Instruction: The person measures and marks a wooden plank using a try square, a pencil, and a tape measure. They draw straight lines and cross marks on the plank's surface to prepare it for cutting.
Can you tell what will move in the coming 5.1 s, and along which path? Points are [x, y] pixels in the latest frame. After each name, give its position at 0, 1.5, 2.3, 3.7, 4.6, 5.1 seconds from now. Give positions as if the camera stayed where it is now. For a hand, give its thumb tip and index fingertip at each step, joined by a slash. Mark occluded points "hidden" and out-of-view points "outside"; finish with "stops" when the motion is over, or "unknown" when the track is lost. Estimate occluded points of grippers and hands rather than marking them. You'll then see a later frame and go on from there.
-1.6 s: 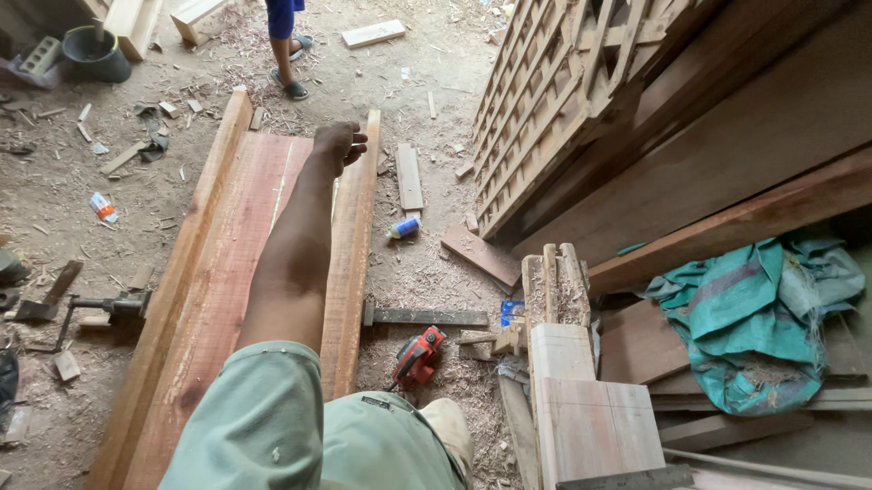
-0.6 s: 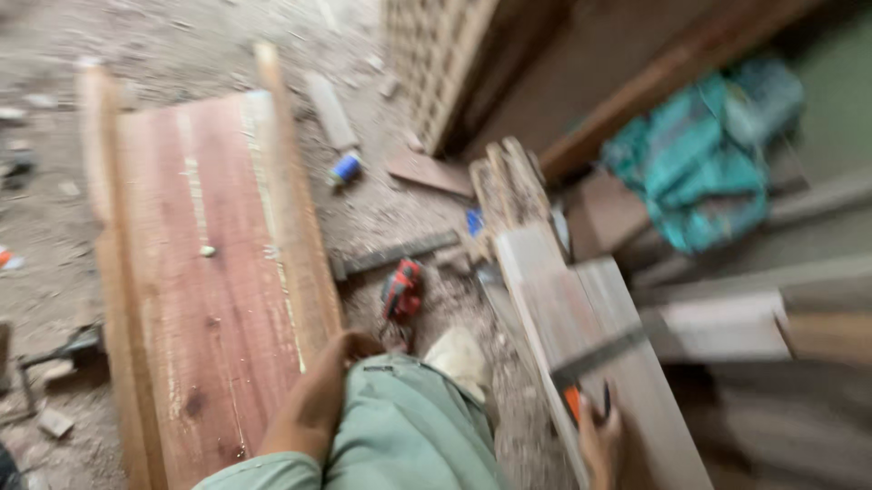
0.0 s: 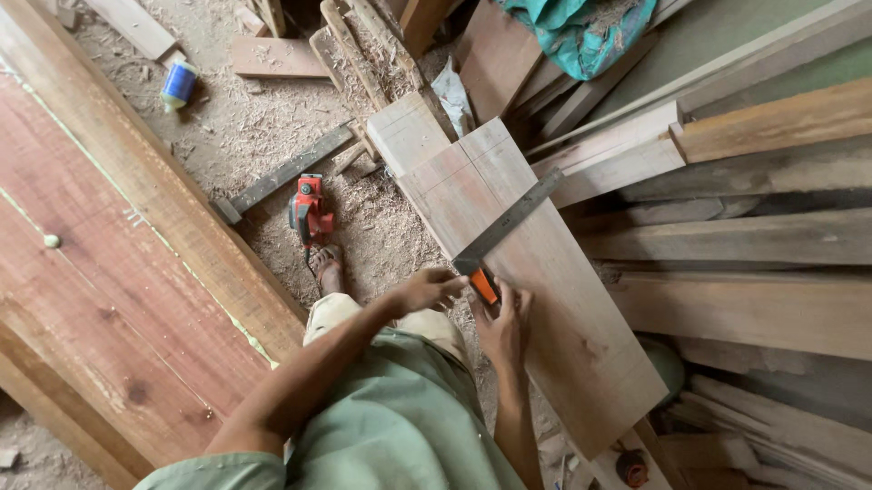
try square with orange handle: [496, 234] [562, 285] [569, 279] [558, 286] [545, 290] [565, 280]
black marking pencil: [492, 284] [631, 333] [573, 289] [602, 304] [565, 277] [536, 311]
left hand: [459, 279]/[457, 287] [549, 323]/[542, 314] [547, 326]/[539, 317] [542, 325]/[533, 314] stops
right hand: [473, 297]/[502, 280] [618, 331]/[607, 329] [550, 296]/[547, 297] [580, 300]/[571, 302] [542, 280]/[540, 283] [533, 301]/[529, 305]

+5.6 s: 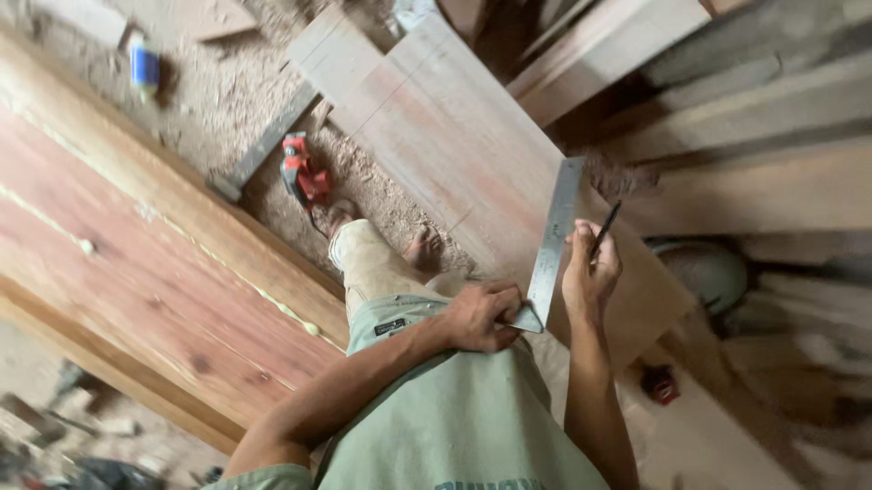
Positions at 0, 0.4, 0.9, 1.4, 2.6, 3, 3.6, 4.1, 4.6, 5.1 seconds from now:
try square with orange handle: [550, 259] [538, 245] [532, 199] [537, 196] [559, 212] [576, 213] [575, 216] [556, 212] [655, 387] [729, 425]
black marking pencil: [602, 231] [558, 294] [576, 294] [571, 287] [532, 259] [575, 290] [557, 287] [541, 263] [645, 433] [694, 458]
left hand: [512, 328]/[505, 313] [505, 314]/[509, 308] [494, 269]/[498, 255] [502, 264]/[503, 247] [497, 261]/[543, 249] [499, 260]/[546, 249] [499, 259]/[547, 249] [495, 253]/[527, 237] [415, 260]/[418, 253] [466, 325]/[468, 316]
right hand: [583, 229]/[578, 224] [548, 300]/[528, 303] [574, 276]/[566, 274] [568, 274]/[560, 276] [520, 253]/[503, 259] [581, 271]/[571, 263] [562, 281]/[549, 280] [526, 253]/[516, 246] [616, 417]/[616, 409] [669, 420]/[683, 409]

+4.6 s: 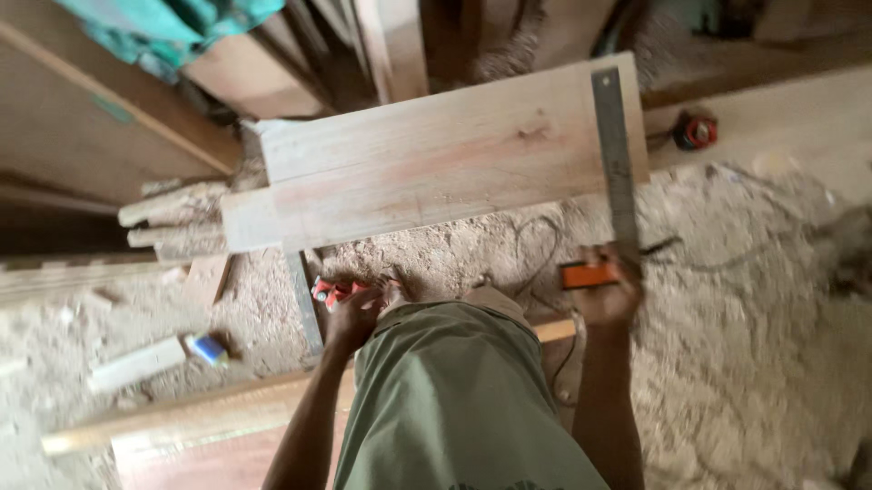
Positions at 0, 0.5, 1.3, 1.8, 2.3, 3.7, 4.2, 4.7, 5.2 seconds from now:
wide pale wooden plank: [450, 152] [450, 152] [449, 150] [442, 160] [427, 176] [402, 162] [428, 178] stops
try square with orange handle: [621, 204] [723, 163] [746, 131] [725, 74] [718, 55] [714, 89] [712, 92] [580, 174] [513, 116]
black marking pencil: [654, 249] [728, 221] [699, 161] [697, 90] [700, 79] [690, 110] [690, 116] [557, 174] [578, 122]
left hand: [379, 300]/[382, 292] [454, 307]/[453, 298] [376, 215]/[403, 167] [373, 236]/[406, 187] [383, 247]/[387, 192] [379, 101]/[358, 117] [426, 118]/[405, 121] [511, 156]/[510, 141] [484, 78]/[482, 70]
right hand: [618, 261]/[611, 255] [665, 216]/[678, 190] [677, 171]/[707, 161] [661, 111]/[693, 110] [659, 98]/[689, 97] [667, 133]/[698, 125] [665, 132]/[706, 126] [535, 172]/[537, 159] [577, 125]/[583, 126]

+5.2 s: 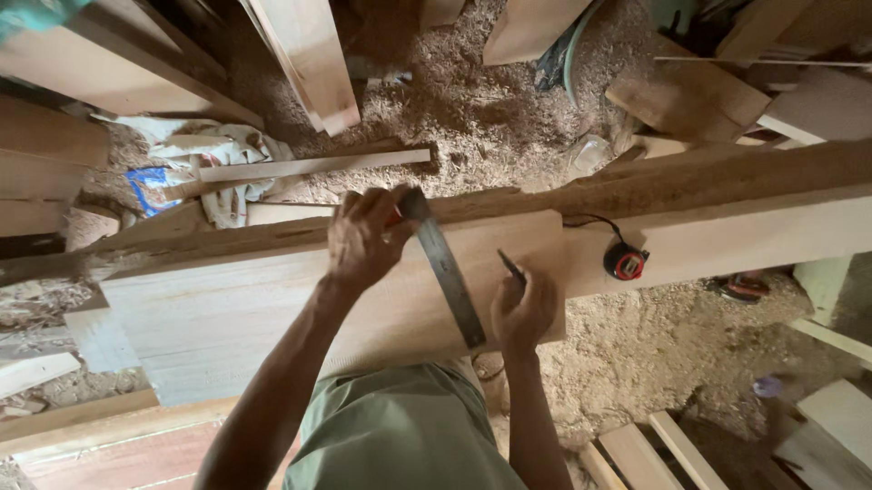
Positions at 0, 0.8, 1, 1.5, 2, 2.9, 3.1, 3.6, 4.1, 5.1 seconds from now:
try square with orange handle: [440, 259] [465, 261] [466, 256] [466, 257] [465, 264] [466, 264] [468, 262] [459, 271] [275, 338] [263, 336]
black marking pencil: [511, 267] [508, 273] [508, 269] [510, 267] [508, 266] [516, 380] [507, 357] [568, 262] [429, 331] [330, 265]
left hand: [408, 212]/[407, 195] [452, 231]/[436, 200] [455, 230]/[438, 198] [456, 230]/[441, 196] [460, 240]/[439, 196] [468, 291]/[433, 193] [471, 289]/[435, 190] [438, 246]/[428, 192] [354, 333]/[335, 326] [309, 312]/[290, 291]
right hand: [509, 275]/[516, 269] [507, 269]/[518, 266] [507, 268]/[520, 265] [508, 266]/[521, 264] [506, 266]/[519, 264] [500, 355]/[500, 349] [498, 337]/[503, 340] [551, 259]/[528, 252] [422, 344]/[422, 319] [328, 282]/[322, 263]

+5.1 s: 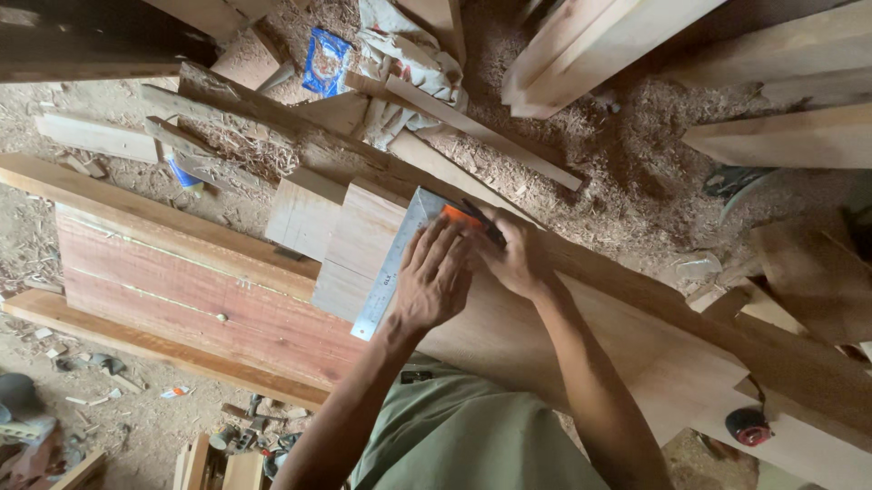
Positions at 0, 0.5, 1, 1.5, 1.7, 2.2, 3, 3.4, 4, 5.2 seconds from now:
wide pale wooden plank: [525, 320] [525, 320] [525, 320] [525, 320] [525, 320] [525, 320] [525, 320] [525, 320] [525, 320] [560, 317]
try square with orange handle: [398, 252] [393, 249] [399, 248] [406, 250] [410, 250] [441, 224] [433, 243] [445, 229] [437, 233] [813, 392]
black marking pencil: [484, 222] [485, 223] [485, 218] [492, 222] [496, 213] [347, 269] [419, 175] [335, 339] [514, 100] [755, 459]
left hand: [466, 263]/[467, 236] [474, 242]/[470, 210] [476, 239]/[472, 205] [480, 239]/[472, 202] [482, 238]/[478, 200] [495, 233]/[490, 199] [491, 228]/[486, 193] [498, 225]/[493, 186] [493, 229]/[487, 190] [572, 259]/[574, 237]
right hand: [474, 237]/[475, 214] [473, 226]/[470, 203] [477, 223]/[473, 195] [481, 221]/[480, 199] [484, 216]/[477, 211] [335, 277]/[345, 274] [401, 184]/[415, 187] [346, 326]/[342, 320] [484, 113]/[498, 127] [740, 414]/[735, 431]

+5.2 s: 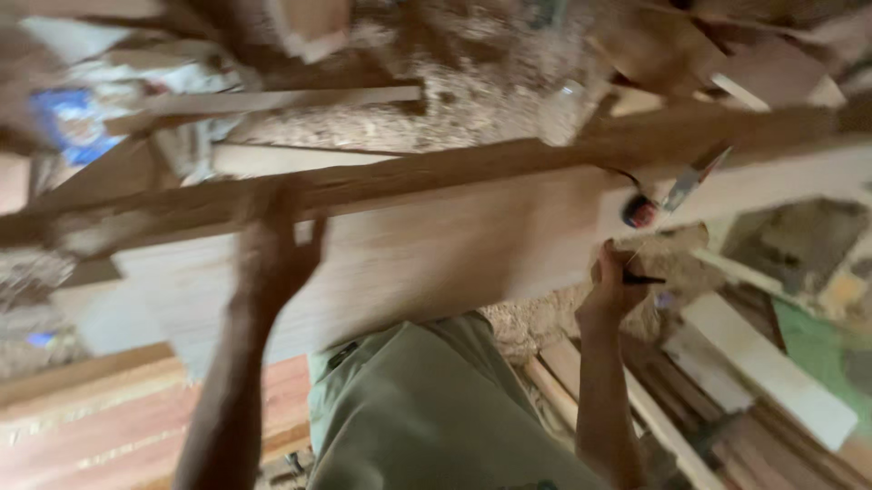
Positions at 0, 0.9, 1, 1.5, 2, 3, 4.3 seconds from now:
wide pale wooden plank: [375, 269] [398, 275] [398, 275] [404, 295] [406, 325] [347, 101] [446, 111]
try square with orange handle: [692, 181] [703, 198] [706, 208] [694, 224] stops
black marking pencil: [640, 279] [688, 245] [719, 246] [566, 177] [634, 208] [460, 140] [510, 342]
red and black tape measure: [639, 211] [639, 211] [639, 211] [639, 211] [639, 211] [639, 211] [471, 369]
left hand: [333, 216]/[320, 197] [360, 317]/[343, 322] [328, 334]/[298, 347] [352, 322]/[361, 302] [333, 329]/[336, 311] [298, 101]/[298, 104] [494, 367]/[476, 349]
right hand: [610, 248]/[613, 265] [685, 229]/[686, 242] [699, 229]/[701, 232] [555, 184]/[564, 153] [603, 223]/[587, 207] [436, 152]/[432, 141] [505, 368]/[494, 345]

